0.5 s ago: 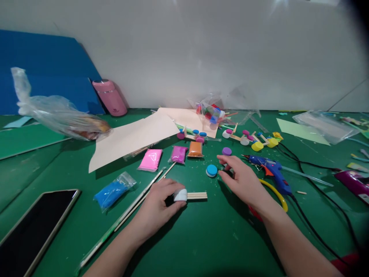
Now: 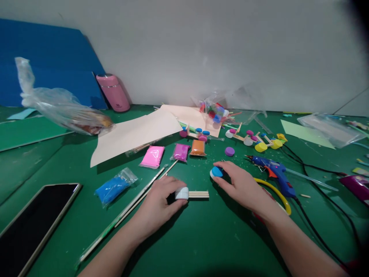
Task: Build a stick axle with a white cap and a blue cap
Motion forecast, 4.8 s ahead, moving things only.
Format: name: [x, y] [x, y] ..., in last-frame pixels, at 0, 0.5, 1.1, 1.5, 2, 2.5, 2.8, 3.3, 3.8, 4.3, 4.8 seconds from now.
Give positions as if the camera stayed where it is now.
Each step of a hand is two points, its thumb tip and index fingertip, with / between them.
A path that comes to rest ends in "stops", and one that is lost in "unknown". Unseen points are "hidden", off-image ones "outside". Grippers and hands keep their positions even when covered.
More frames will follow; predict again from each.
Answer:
white cap with attached wooden sticks: [190, 194] [190, 193] [190, 193] [190, 193] [190, 190] [189, 185] stops
blue and white cap: [216, 173] [217, 187] stops
blue hot glue gun: [275, 171] [275, 171] [275, 171] [275, 171] [276, 169] [280, 169] [263, 181] [258, 189] [257, 189] [257, 185] [257, 185]
left hand: [186, 198]/[191, 193] [186, 197]/[191, 194] [186, 198]/[190, 192] [186, 197]/[190, 192] [185, 194]/[189, 190] [184, 191]/[186, 183] stops
right hand: [216, 177]/[213, 165] [222, 186]/[210, 179] [221, 194]/[212, 187] [237, 191]/[231, 174] [277, 179]/[283, 172] [284, 185]/[276, 181] [266, 197]/[258, 195] [261, 204]/[254, 203] [260, 204]/[254, 206] [260, 202]/[252, 203] [261, 202]/[253, 205]

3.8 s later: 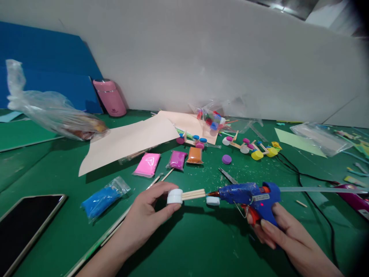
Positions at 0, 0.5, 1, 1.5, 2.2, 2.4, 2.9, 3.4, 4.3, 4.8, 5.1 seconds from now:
blue hot glue gun: [257, 201] [256, 197] [256, 198] [257, 201] [256, 199] [257, 197] [259, 197] [260, 195] [253, 182] [256, 181] [264, 177]
right hand: [260, 218]/[253, 219] [259, 216]/[251, 216] [260, 216]/[253, 219] [261, 218]/[254, 223] [260, 216]/[254, 219] [259, 214]/[256, 219] [263, 213]/[253, 212] [260, 211]/[258, 215] [251, 197]/[247, 196] [253, 200]/[255, 205] [263, 194]/[262, 197]

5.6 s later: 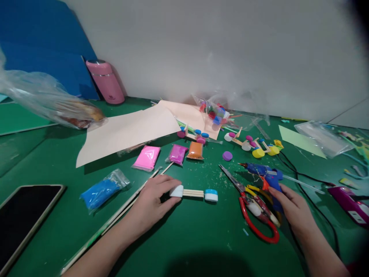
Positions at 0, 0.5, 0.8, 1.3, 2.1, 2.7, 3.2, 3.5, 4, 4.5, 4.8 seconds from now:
blue hot glue gun: [268, 175] [252, 178] [271, 170] [268, 176] stops
right hand: [268, 188]/[266, 186] [253, 193]/[255, 199] [268, 184]/[266, 181] [273, 184]/[278, 174] [215, 200]/[209, 192] [215, 199]/[207, 192] [213, 199]/[206, 191] [214, 200]/[206, 192] [214, 200]/[206, 191] stops

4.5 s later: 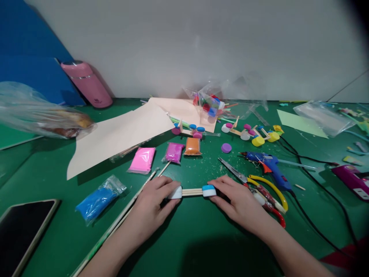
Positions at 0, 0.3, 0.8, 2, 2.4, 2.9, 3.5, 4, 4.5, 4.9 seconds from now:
left hand: [178, 197]/[183, 188] [178, 196]/[184, 189] [178, 196]/[184, 188] [198, 190]/[197, 194] [198, 191]/[197, 196] [199, 191]/[197, 196] [199, 191]/[197, 197] [200, 192]/[196, 198] [200, 192]/[198, 197] [200, 191]/[200, 195]

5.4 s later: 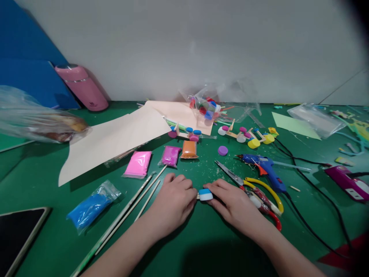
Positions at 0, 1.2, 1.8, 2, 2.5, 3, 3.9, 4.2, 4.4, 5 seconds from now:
left hand: [195, 196]/[197, 200] [187, 206]/[192, 190] [191, 200]/[194, 198] [192, 199]/[193, 201] stops
right hand: [210, 198]/[201, 190] [211, 203]/[203, 183] [209, 202]/[202, 191] [208, 201]/[202, 192] stops

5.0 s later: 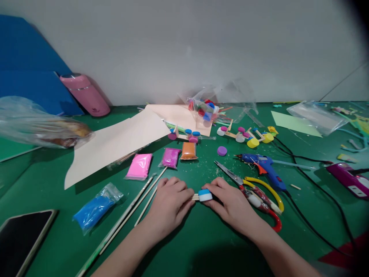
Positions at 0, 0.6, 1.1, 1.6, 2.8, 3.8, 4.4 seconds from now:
left hand: [194, 199]/[194, 201] [193, 199]/[194, 201] [194, 199]/[194, 200] [194, 199]/[195, 200] [187, 203]/[191, 194] [190, 199]/[197, 197] [190, 200]/[197, 198]

